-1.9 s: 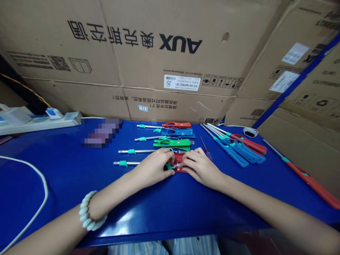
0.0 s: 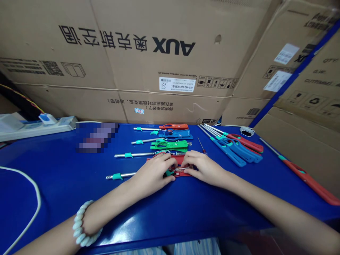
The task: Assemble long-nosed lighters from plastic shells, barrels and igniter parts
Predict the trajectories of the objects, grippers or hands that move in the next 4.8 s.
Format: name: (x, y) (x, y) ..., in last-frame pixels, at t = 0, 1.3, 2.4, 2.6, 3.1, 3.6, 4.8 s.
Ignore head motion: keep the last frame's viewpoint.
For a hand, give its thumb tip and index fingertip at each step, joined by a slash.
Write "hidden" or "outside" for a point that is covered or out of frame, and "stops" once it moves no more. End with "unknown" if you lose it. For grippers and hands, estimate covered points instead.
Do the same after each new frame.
left hand: (173, 178)/(175, 170) (171, 180)/(172, 173) (173, 167)/(173, 171) (174, 168)/(174, 170) (173, 166)/(173, 169) (173, 165)/(174, 169) (157, 162)/(160, 164)

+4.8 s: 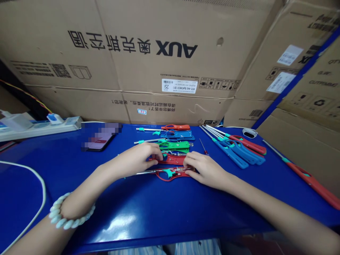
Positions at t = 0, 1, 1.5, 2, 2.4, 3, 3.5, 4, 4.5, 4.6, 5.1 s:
left hand: (159, 161)/(162, 164) (152, 170)/(154, 172) (151, 167)/(153, 171) (151, 166)/(152, 171) (152, 166)/(153, 171) (170, 174)/(172, 169) (168, 171)/(170, 170) (169, 170)/(171, 170) (168, 170)/(171, 172) (169, 170)/(171, 171) (168, 167)/(171, 172)
right hand: (186, 170)/(187, 171) (185, 177)/(186, 172) (184, 171)/(186, 170) (187, 161)/(184, 164) (184, 169)/(183, 171) stops

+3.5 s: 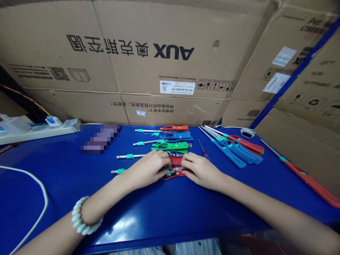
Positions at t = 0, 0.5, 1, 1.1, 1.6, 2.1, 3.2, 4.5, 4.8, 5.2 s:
red plastic half-shell cover: (174, 161) (174, 161) (174, 161) (174, 161) (174, 161) (174, 161) (185, 162) (183, 163) (182, 162) (175, 163)
left hand: (167, 171)/(169, 170) (168, 170)/(170, 170) (167, 171)/(170, 172) (168, 171)/(170, 172) (167, 168)/(170, 173) (169, 163)/(174, 164) (180, 162)/(177, 164) (179, 164)/(176, 163) (180, 162)/(176, 162) (190, 162)/(189, 163)
right hand: (183, 170)/(182, 171) (182, 170)/(182, 171) (183, 170)/(182, 171) (183, 170)/(182, 171) (182, 170)/(182, 173) (182, 169)/(183, 172) (192, 178)/(183, 176) (191, 180)/(184, 176) (192, 179)/(185, 175) (192, 180)/(186, 177)

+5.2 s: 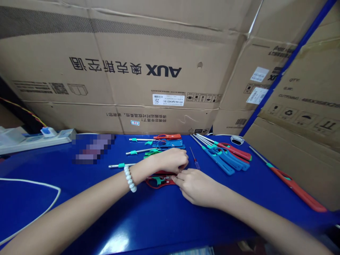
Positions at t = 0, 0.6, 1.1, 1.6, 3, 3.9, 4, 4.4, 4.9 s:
red plastic half-shell cover: (166, 171) (163, 169) (162, 170) (161, 172) (166, 176) (166, 178) stops
left hand: (181, 170)/(180, 171) (166, 161)/(167, 163) (149, 170)/(154, 165) (152, 171)/(153, 169) (159, 183)/(158, 187) (155, 190)/(158, 183) stops
right hand: (181, 188)/(177, 186) (181, 188)/(175, 184) (178, 179)/(173, 182) (177, 181)/(173, 181) (176, 183)/(173, 179) (175, 202)/(174, 182) (174, 202)/(174, 182) (174, 203)/(173, 183) (177, 212)/(175, 184)

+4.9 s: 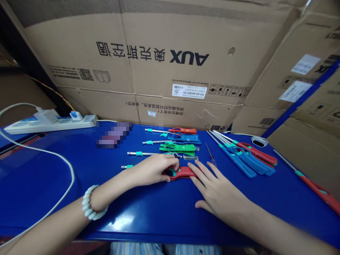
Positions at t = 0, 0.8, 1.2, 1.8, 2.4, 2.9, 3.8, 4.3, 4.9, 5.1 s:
left hand: (170, 181)/(175, 173) (170, 180)/(175, 173) (170, 181)/(174, 173) (171, 181)/(174, 174) (172, 182)/(173, 174) (172, 183)/(173, 175) (168, 180)/(173, 174) (167, 179)/(171, 176) (166, 174)/(168, 174) (165, 175)/(169, 173)
right hand: (192, 205)/(190, 177) (200, 208)/(190, 177) (206, 200)/(191, 179) (192, 182)/(182, 172) (191, 177)/(181, 172) (191, 177)/(182, 173) (190, 177)/(182, 174) (191, 178)/(182, 173) (187, 175)/(188, 176) (186, 173)/(190, 176)

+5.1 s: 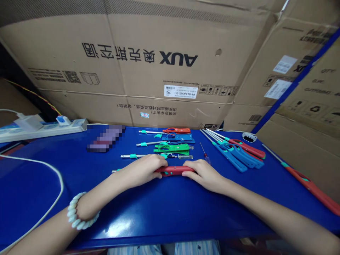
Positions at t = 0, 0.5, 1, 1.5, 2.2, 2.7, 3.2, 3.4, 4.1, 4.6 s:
red long-nosed lighter body with barrel: (169, 171) (170, 168) (172, 165) (173, 165) (177, 161) (173, 164) (173, 165) (173, 164) (172, 164) (176, 164)
red plastic half-shell cover: (176, 169) (176, 166) (177, 164) (179, 165) (182, 162) (179, 164) (179, 166) (179, 165) (178, 164) (183, 164)
left hand: (160, 176)/(164, 174) (166, 170)/(168, 168) (163, 164)/(164, 163) (170, 167)/(169, 155) (143, 151)/(144, 150) (158, 162)/(159, 161) (163, 165)/(161, 165) (163, 162)/(158, 166) (163, 164)/(160, 166) (168, 160)/(164, 164)
right hand: (181, 173)/(185, 176) (182, 174)/(186, 173) (184, 172)/(183, 167) (184, 172)/(186, 170) (187, 167)/(187, 165) (185, 171)/(187, 169) (185, 172)/(184, 168) (184, 171)/(185, 166) (185, 170)/(184, 165) (187, 171)/(186, 170)

